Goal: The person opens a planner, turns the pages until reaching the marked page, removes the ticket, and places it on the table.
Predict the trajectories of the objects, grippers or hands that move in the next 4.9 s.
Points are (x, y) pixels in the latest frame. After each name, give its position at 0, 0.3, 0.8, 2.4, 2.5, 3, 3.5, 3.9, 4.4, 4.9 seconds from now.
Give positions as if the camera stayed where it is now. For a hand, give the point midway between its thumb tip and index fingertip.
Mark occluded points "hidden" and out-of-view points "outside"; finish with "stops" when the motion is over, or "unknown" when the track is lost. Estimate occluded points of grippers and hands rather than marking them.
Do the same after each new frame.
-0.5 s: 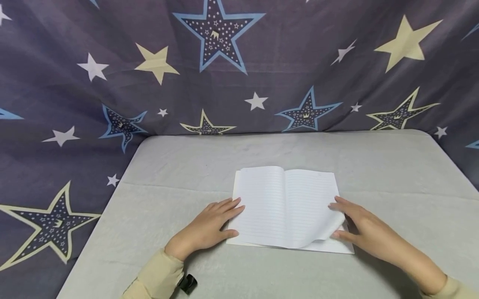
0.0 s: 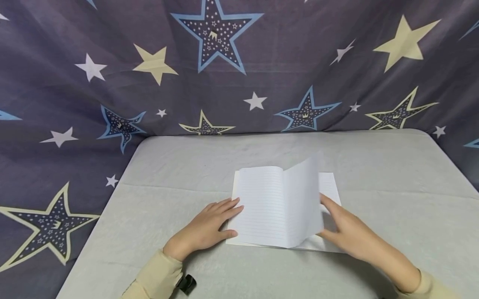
left hand: (235, 218) (230, 218) (226, 209) (238, 218) (238, 218) unknown
right hand: (306, 208) (285, 221) (274, 244) (324, 230) (325, 231) (320, 222) (317, 204) (294, 215) (274, 242) (275, 251)

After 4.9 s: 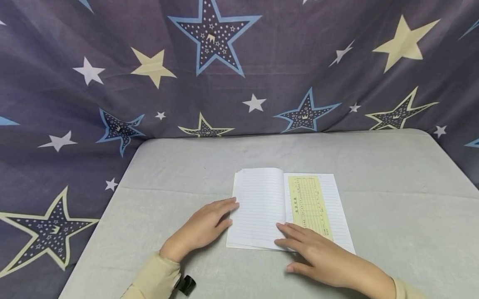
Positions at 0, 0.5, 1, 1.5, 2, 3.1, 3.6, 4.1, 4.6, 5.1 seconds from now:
yellow paper ticket: (309, 207) (309, 207) (309, 207) (309, 209) (313, 202) (363, 183) stops
left hand: (231, 212) (234, 221) (234, 226) (234, 226) (234, 225) (235, 224) (236, 220) (235, 214) (234, 209) (236, 198)
right hand: (275, 254) (287, 221) (304, 181) (302, 181) (310, 179) (357, 159) (357, 161) (338, 200) (333, 218) (334, 218)

